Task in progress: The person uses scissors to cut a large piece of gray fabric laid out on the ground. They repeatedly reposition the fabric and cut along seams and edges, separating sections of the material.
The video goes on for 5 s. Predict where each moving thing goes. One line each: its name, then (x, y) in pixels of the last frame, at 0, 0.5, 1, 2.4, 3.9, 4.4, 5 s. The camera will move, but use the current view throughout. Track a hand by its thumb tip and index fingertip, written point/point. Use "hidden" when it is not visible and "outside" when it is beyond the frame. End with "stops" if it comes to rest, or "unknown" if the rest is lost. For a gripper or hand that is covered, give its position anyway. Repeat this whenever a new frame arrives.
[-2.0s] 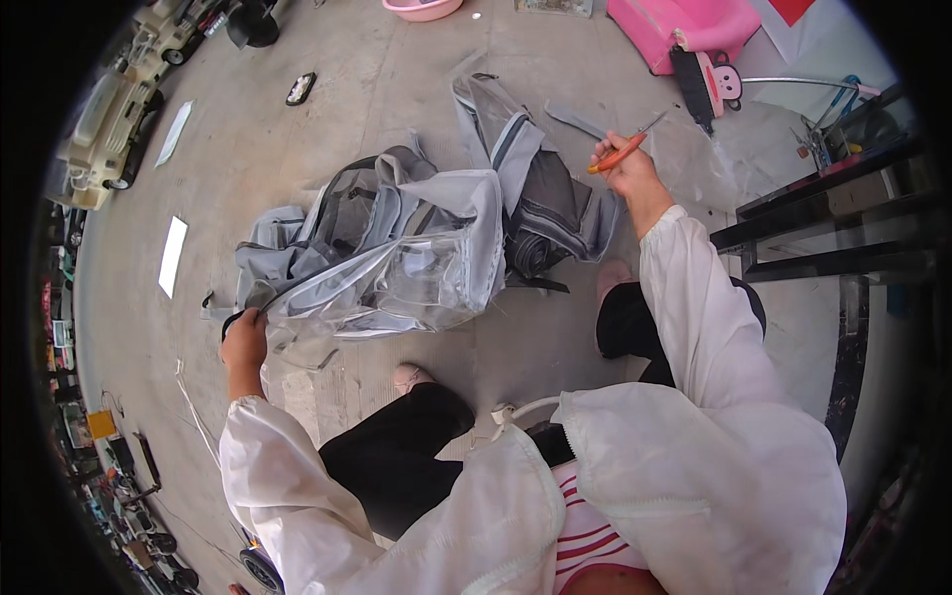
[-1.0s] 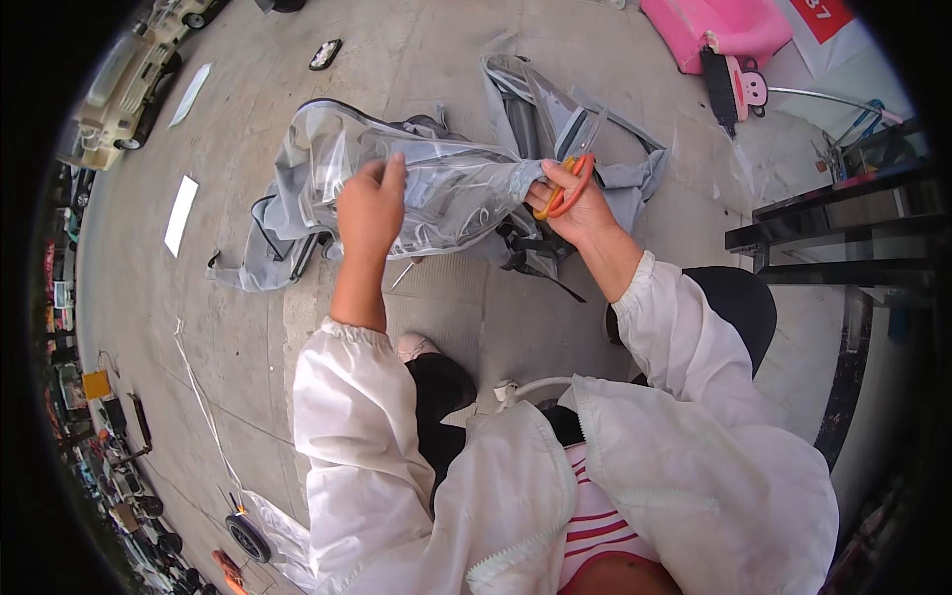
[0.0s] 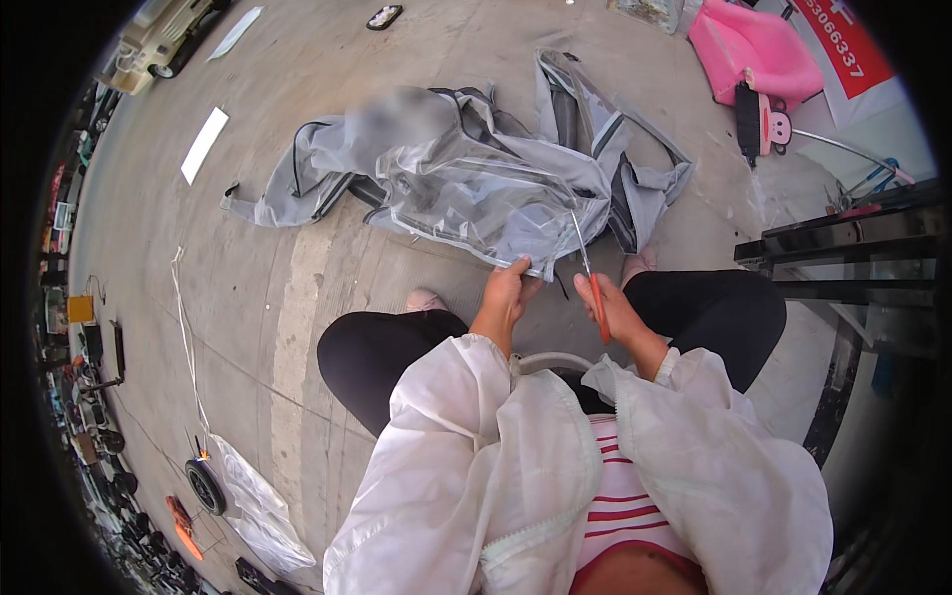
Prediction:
orange-handled scissors: (592, 281) (587, 318) (568, 327) (560, 306) (565, 300) (563, 300) (576, 306)
gray fabric cover with clear plastic windows: (469, 178) (462, 177) (482, 184) (499, 189) (500, 189) (501, 189) (483, 191)
left hand: (525, 257)/(526, 254) (523, 260)/(525, 252) (529, 261)/(532, 265) (540, 262)/(540, 259) (540, 267)/(546, 273) (540, 269)/(546, 274) (524, 264)/(526, 265)
right hand: (579, 278)/(588, 298) (578, 313)/(578, 339) (560, 318)/(565, 352) (564, 285)/(544, 321) (572, 282)/(547, 312) (572, 281)/(549, 314) (569, 294)/(570, 337)

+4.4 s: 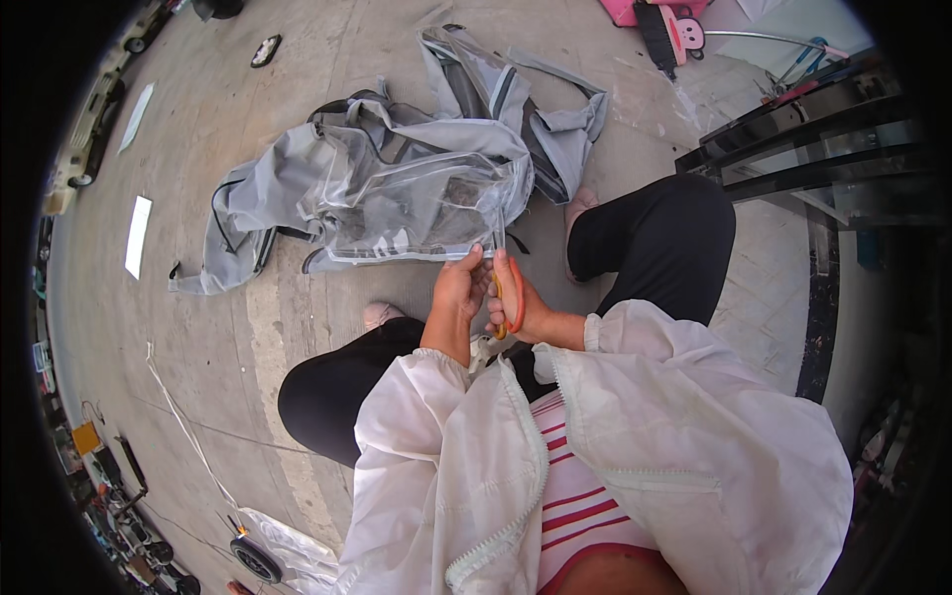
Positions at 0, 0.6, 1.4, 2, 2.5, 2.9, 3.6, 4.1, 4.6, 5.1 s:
orange-handled scissors: (503, 272) (518, 274) (511, 253) (490, 268) (474, 264) (479, 265) (461, 268) (450, 273) (440, 272) (450, 273)
gray fabric cover with clear plastic windows: (409, 181) (392, 189) (387, 192) (377, 202) (362, 206) (371, 202) (360, 209) (352, 210) stops
left hand: (474, 247)/(482, 250) (456, 248)/(459, 248) (460, 263)/(461, 263) (462, 274)/(461, 272) (440, 271)/(457, 266) (411, 257)/(421, 251) (408, 269)/(399, 266) stops
right hand: (504, 250)/(494, 290) (505, 265)/(523, 307) (492, 262)/(544, 272) (476, 274)/(528, 280) (457, 271)/(501, 275) (465, 270)/(513, 281) (443, 275)/(494, 275) (427, 282)/(476, 285) (416, 279)/(466, 291) (431, 273)/(462, 292)

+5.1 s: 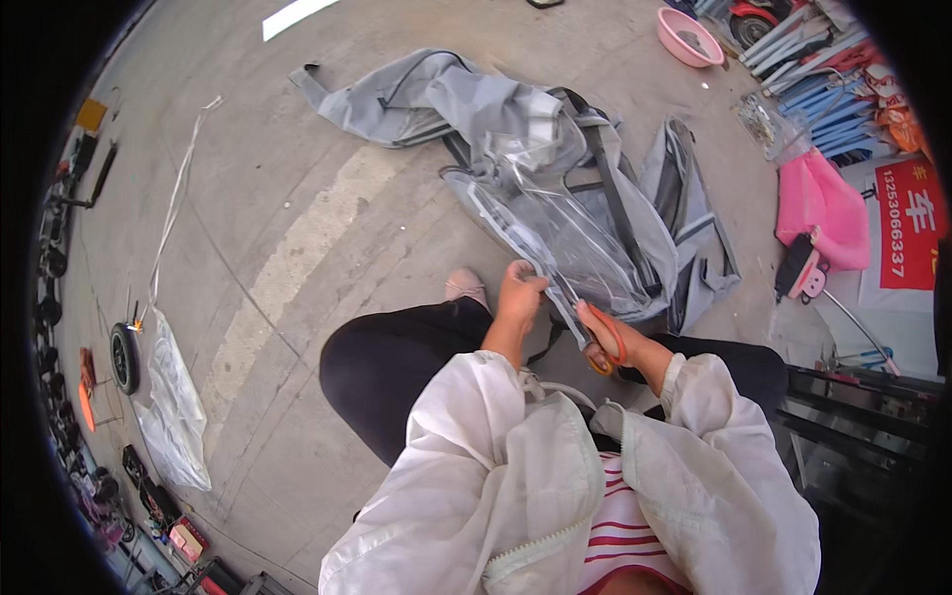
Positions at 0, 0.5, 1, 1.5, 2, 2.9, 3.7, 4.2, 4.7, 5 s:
orange-handled scissors: (591, 315) (588, 333) (595, 353) (598, 361) (608, 353) (603, 349) (580, 336) (568, 329) (552, 323) (540, 317)
gray fabric cover with clear plastic windows: (547, 190) (549, 181) (579, 209) (565, 223) (564, 224) (552, 219) (541, 213) stops
left hand: (548, 280)/(538, 266) (547, 285)/(545, 280) (552, 300)/(551, 286) (517, 294)/(527, 290) (500, 293)/(512, 300) (523, 272)/(529, 272) (528, 310)/(523, 309) (525, 311)/(520, 311) (524, 315)/(516, 311) (525, 321)/(517, 312)
right hand: (583, 304)/(580, 335) (581, 327)/(583, 358) (571, 352)/(577, 355) (577, 367)/(583, 373) (592, 356)/(594, 366) (587, 359)/(595, 368) (567, 338)/(589, 355) (556, 331)/(578, 348) (541, 327)/(564, 341) (532, 318)/(553, 331)

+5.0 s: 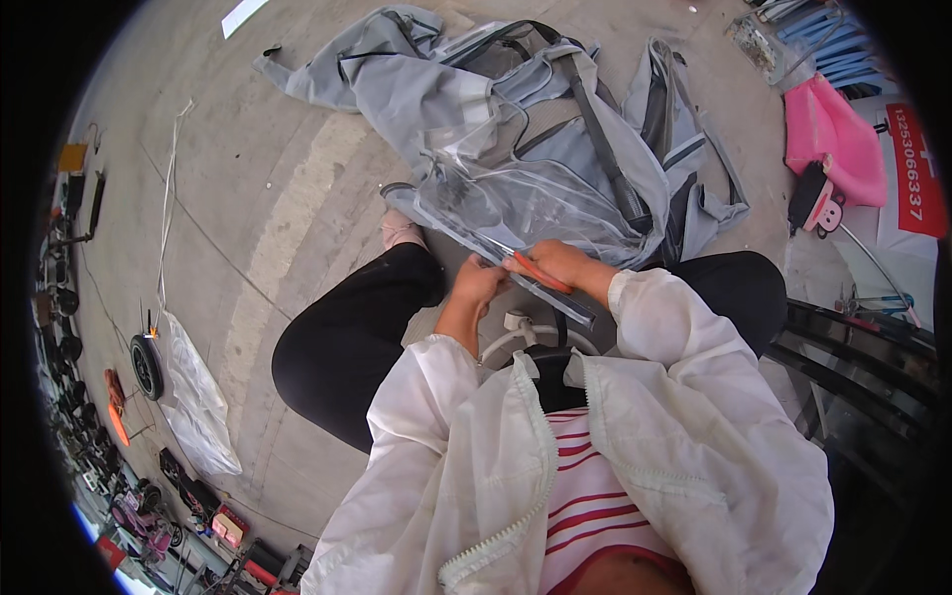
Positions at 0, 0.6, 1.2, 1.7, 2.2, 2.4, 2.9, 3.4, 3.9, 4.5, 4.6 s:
orange-handled scissors: (521, 260) (505, 253) (499, 255) (491, 253) (483, 245) (481, 242) (476, 237) (485, 292) (561, 317) (599, 95) (599, 93)
gray fabric cover with clear plastic windows: (509, 149) (508, 151) (503, 148) (501, 149) (507, 146) (506, 146) (510, 140) (531, 159) (549, 156) stops
left hand: (508, 266)/(501, 258) (512, 278)/(505, 264) (449, 234)/(457, 230) (454, 235)/(458, 242) (459, 237)/(463, 243) (463, 240)/(467, 244) (469, 245)/(470, 250) (468, 195)/(428, 198) (446, 164)/(447, 164) (540, 313)/(519, 312) (542, 313)/(519, 312)
right hand: (509, 263)/(538, 274) (495, 261)/(529, 266) (488, 265)/(522, 255) (483, 262)/(515, 250) (472, 255)/(506, 245) (471, 250)/(503, 239) (466, 247)/(498, 244) (475, 297)/(507, 296) (548, 326)/(575, 319) (585, 119)/(610, 118) (585, 120)/(609, 118)

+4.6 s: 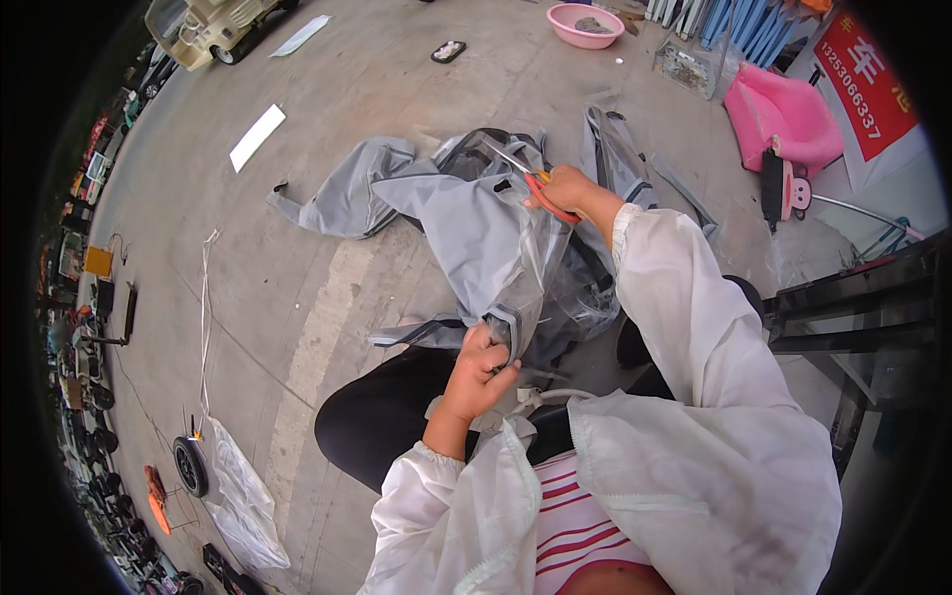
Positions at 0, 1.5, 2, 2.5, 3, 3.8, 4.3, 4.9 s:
orange-handled scissors: (533, 180) (660, 193) (669, 147) (584, 148) (548, 199) (613, 169) (606, 183) (600, 192)
gray fabric cover with clear plastic windows: (498, 245) (533, 224) (486, 142) (446, 115) (407, 128) (380, 169) (439, 207) (487, 226)
left hand: (517, 365)/(498, 367) (494, 210)/(481, 192) (319, 16)/(302, 20) unknown
right hand: (526, 206)/(548, 198) (651, 241)/(650, 223) (634, 152)/(635, 157) (566, 145)/(562, 149) (531, 229)/(545, 197) (591, 176)/(604, 172) (596, 191)/(613, 192) (593, 207)/(607, 199)

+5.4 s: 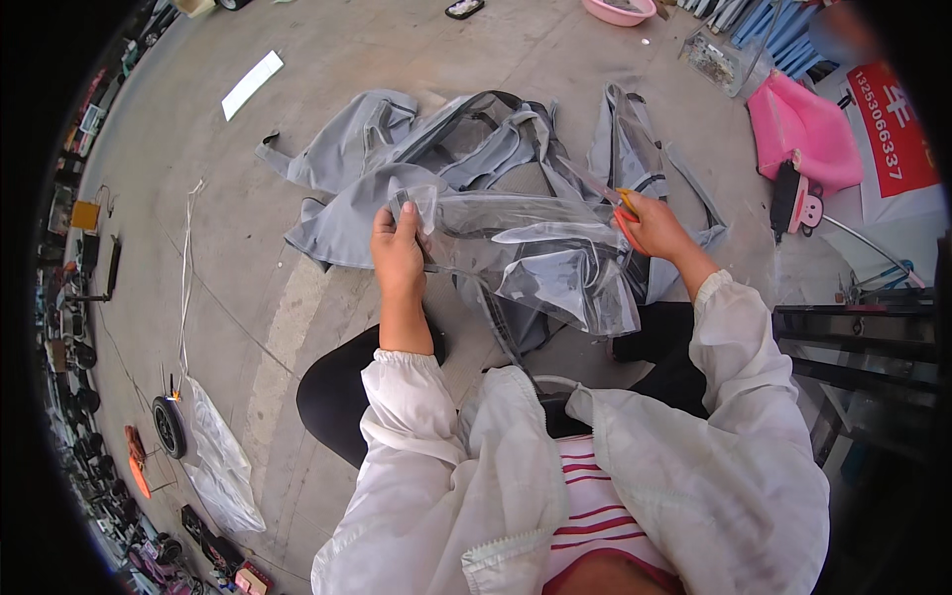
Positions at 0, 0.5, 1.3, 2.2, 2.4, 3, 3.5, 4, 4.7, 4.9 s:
orange-handled scissors: (620, 210) (602, 218) (512, 198) (576, 219) (588, 219) (597, 188) (604, 128) (588, 124) (624, 104) (624, 100)
gray fabric cover with clear plastic windows: (491, 216) (475, 242) (479, 241) (473, 241) (476, 232) (461, 216) (494, 203) (500, 199) (522, 196) (522, 199)
left hand: (410, 208)/(411, 211) (409, 282)/(427, 276) (434, 279)/(478, 306) (520, 278)/(550, 266) (491, 243)/(514, 235) (300, 159)/(309, 155) (397, 151)/(406, 197) (434, 160)/(432, 154) (507, 231)/(495, 209) (479, 197)/(473, 204)
right hand: (619, 218)/(619, 196) (609, 229)/(608, 207) (518, 217)/(517, 208) (571, 248)/(565, 234) (576, 250)/(587, 241) (569, 201)/(598, 200) (574, 139)/(591, 152) (567, 141)/(587, 151) (588, 112)/(610, 127) (593, 108)/(605, 123)

